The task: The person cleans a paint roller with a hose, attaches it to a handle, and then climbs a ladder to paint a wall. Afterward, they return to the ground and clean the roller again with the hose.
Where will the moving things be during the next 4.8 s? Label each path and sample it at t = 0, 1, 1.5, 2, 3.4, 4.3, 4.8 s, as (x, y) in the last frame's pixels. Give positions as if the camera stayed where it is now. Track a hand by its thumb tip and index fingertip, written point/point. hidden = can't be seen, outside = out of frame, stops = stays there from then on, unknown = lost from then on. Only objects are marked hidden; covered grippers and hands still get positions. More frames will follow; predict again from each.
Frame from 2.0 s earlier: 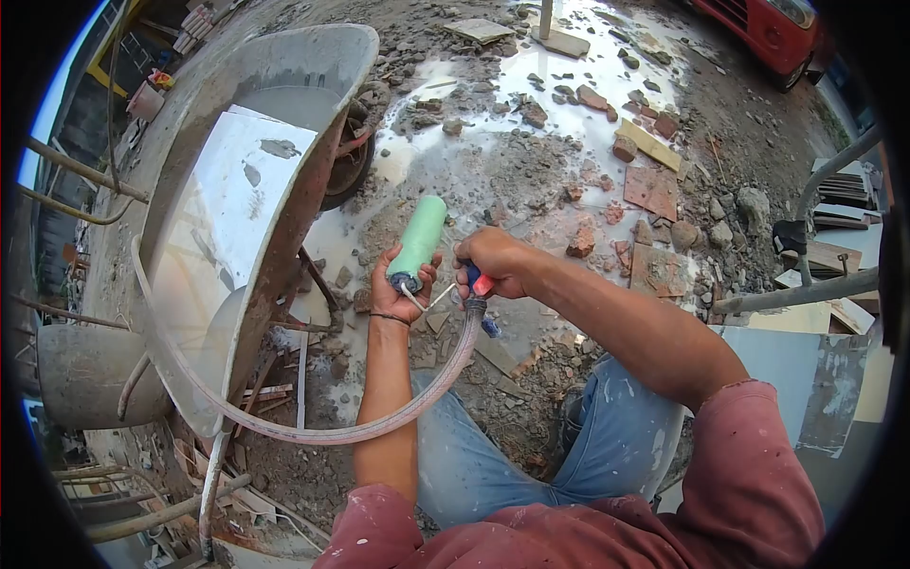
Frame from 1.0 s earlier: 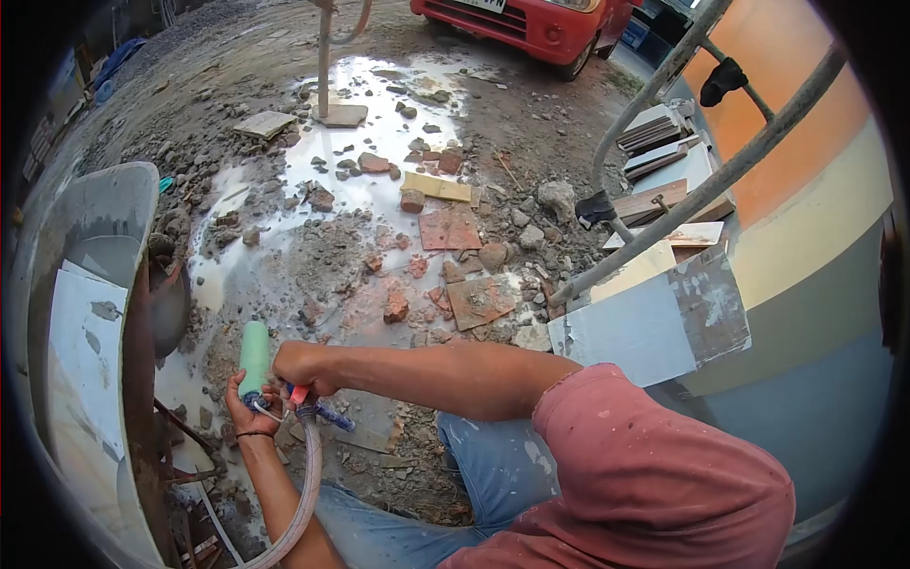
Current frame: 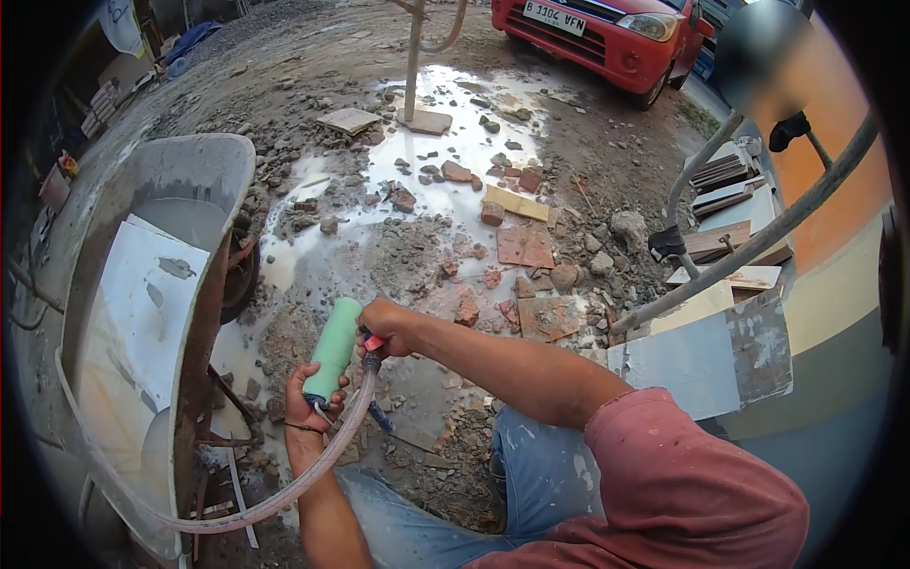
green paint roller: (333, 351) (341, 350) (336, 352) (342, 350) (334, 370) (304, 327) (332, 332)
clear hose with red and blue nozzle: (373, 347) (367, 383) (371, 404) (386, 417) (432, 462) stops
left hand: (312, 362)/(338, 362) (332, 355)/(356, 356) (343, 357)/(352, 362) (330, 358)/(348, 353) (335, 398)/(361, 387) (349, 368)/(344, 364) (362, 363)/(359, 365)
right hand: (357, 318)/(356, 329) (360, 344)/(358, 355) (365, 363)/(362, 377) (347, 357)/(355, 386) (304, 316)/(308, 318) (271, 302)/(287, 290) (311, 327)/(318, 322)

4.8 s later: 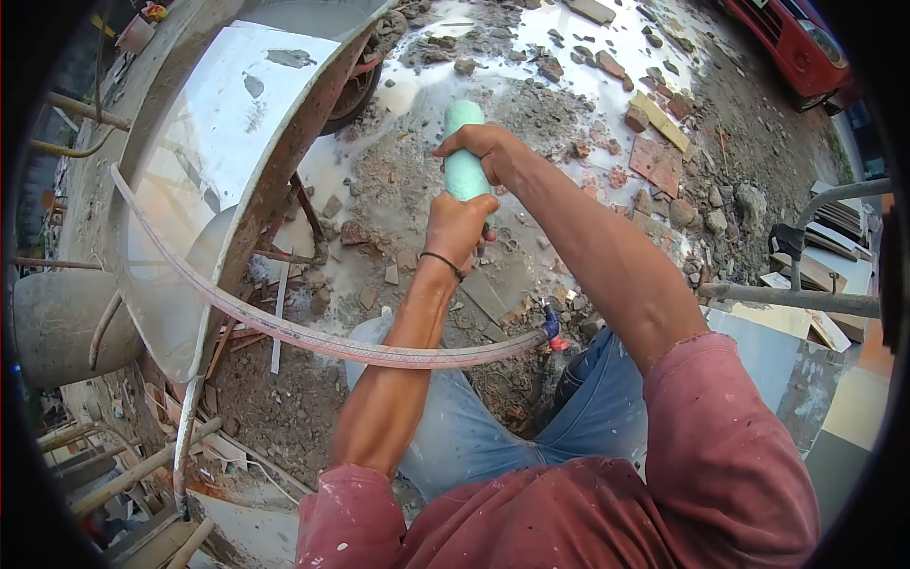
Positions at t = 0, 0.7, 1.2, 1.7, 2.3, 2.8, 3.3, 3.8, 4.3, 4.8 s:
green paint roller: (465, 159) (452, 179) (424, 110) (397, 80) (339, 333) hidden hidden hidden hidden hidden
clear hose with red and blue nozzle: (552, 331) (552, 331) (552, 331) (674, 249) hidden hidden hidden hidden hidden hidden
left hand: (493, 202)/(487, 204) (468, 217)/(482, 212) (470, 143)/(474, 150) (454, 94)/(458, 105) (413, 369)/(319, 347) unknown
right hand: (439, 149)/(447, 146) (422, 111)/(429, 116) (510, 314)/(499, 320) (638, 238)/(591, 276) (680, 21)/(671, 55) unknown

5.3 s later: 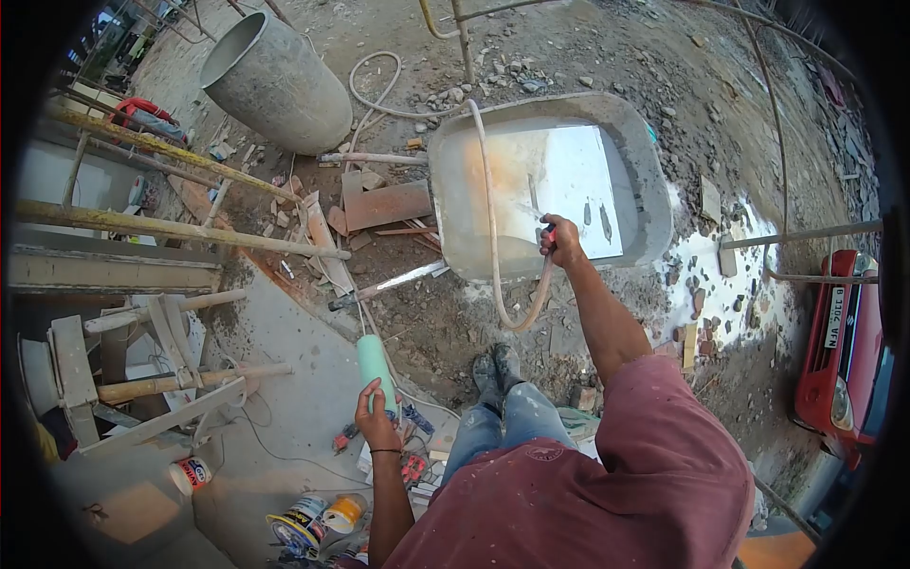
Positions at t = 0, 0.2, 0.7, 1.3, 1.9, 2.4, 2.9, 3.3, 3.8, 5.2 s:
green paint roller: (375, 373) (378, 370) (380, 361) (391, 349) (449, 299) (467, 279) (461, 282) (451, 288) (443, 273) (457, 309)
clear hose with red and blue nozzle: (549, 239) (552, 234) (557, 227) (553, 256) (469, 294) (505, 264) (518, 253) (500, 262) (498, 241) (545, 267)
left hand: (378, 390)/(378, 381) (382, 388)/(383, 380) (385, 381)/(384, 372) (401, 369)/(406, 357) (476, 333)/(464, 327) (483, 311)/(479, 310) (486, 315)/(485, 306) (480, 317)/(472, 312) (476, 307)/(465, 301) (482, 338)/(469, 333)
right hand: (549, 215)/(543, 220) (557, 210)/(552, 215) (560, 202)/(555, 206) (557, 233)/(550, 241) (473, 274)/(466, 283) (479, 295)/(507, 256) (484, 278)/(499, 275) (471, 308)/(471, 272) (466, 284)/(476, 266) (520, 286)/(518, 286)

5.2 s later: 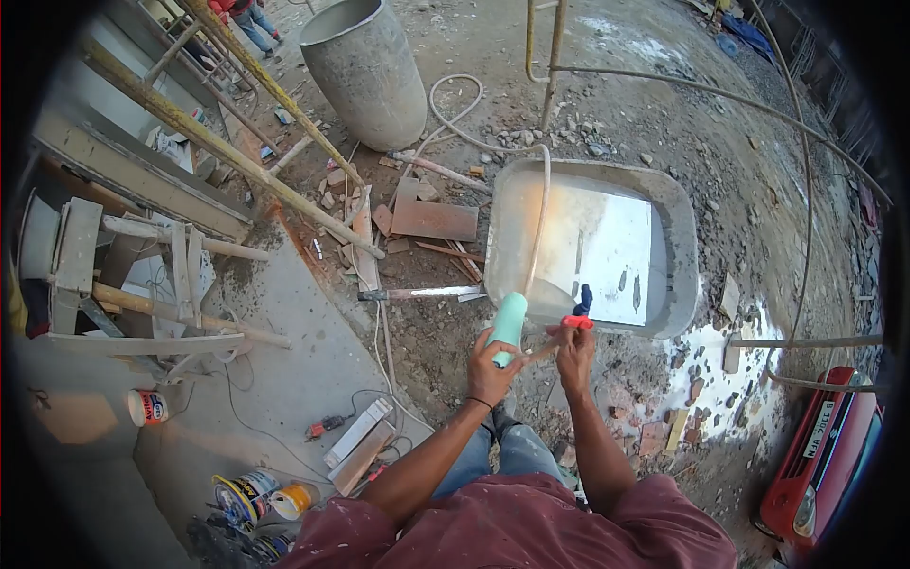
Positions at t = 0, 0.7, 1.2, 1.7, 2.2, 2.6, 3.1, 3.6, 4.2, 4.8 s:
green paint roller: (506, 327) (362, 368) (359, 352) (407, 358) (318, 334) (262, 310) (241, 272) (189, 240) (190, 241) (214, 273)
clear hose with red and blue nozzle: (580, 316) (655, 323) (639, 328) (627, 331) stops
left hand: (522, 360)/(511, 352) (368, 392)/(357, 378) (341, 374)/(350, 366) (411, 375)/(407, 375) (328, 355)/(309, 357) (250, 325)/(252, 334) (214, 286)/(226, 280) (180, 251)/(189, 251) (181, 251)/(193, 256) (196, 304)/(200, 277)
right hand: (570, 321)/(565, 322) (653, 314)/(647, 313) (624, 321)/(620, 331) (427, 359)/(427, 369) (317, 343)/(324, 345) (257, 286)/(262, 286) (253, 243)/(254, 244) (170, 185)/(176, 176) (276, 275)/(293, 281) (207, 270)/(218, 276)

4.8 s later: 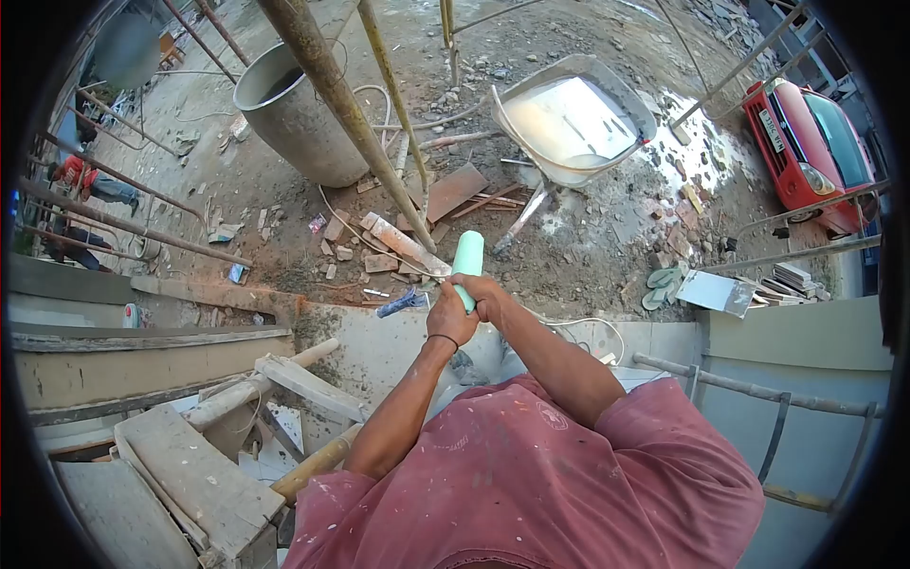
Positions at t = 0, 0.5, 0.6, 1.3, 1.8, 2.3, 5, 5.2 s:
green paint roller: (466, 266) (469, 261) (468, 257) (472, 255) (458, 262) (463, 268) hidden (507, 250)
left hand: (477, 309)/(451, 288) (489, 294)/(462, 284) (487, 287)/(464, 283) (484, 295)/(475, 294) (484, 294)/(458, 296) (488, 297)/(454, 284) unknown
right hand: (448, 277)/(451, 282) (449, 235)/(449, 239) (448, 224)/(447, 229) (601, 65)/(580, 67) (538, 252)/(541, 256) (447, 270)/(446, 278) unknown

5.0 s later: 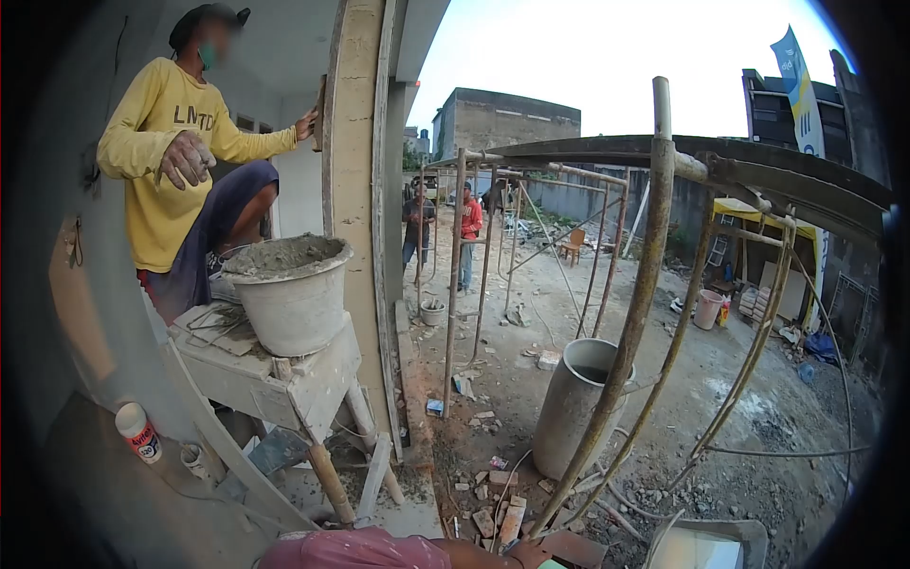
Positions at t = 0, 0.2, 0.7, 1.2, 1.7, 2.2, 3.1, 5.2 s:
green paint roller: hidden outside (566, 562) (581, 538) (578, 567) (588, 560) outside outside

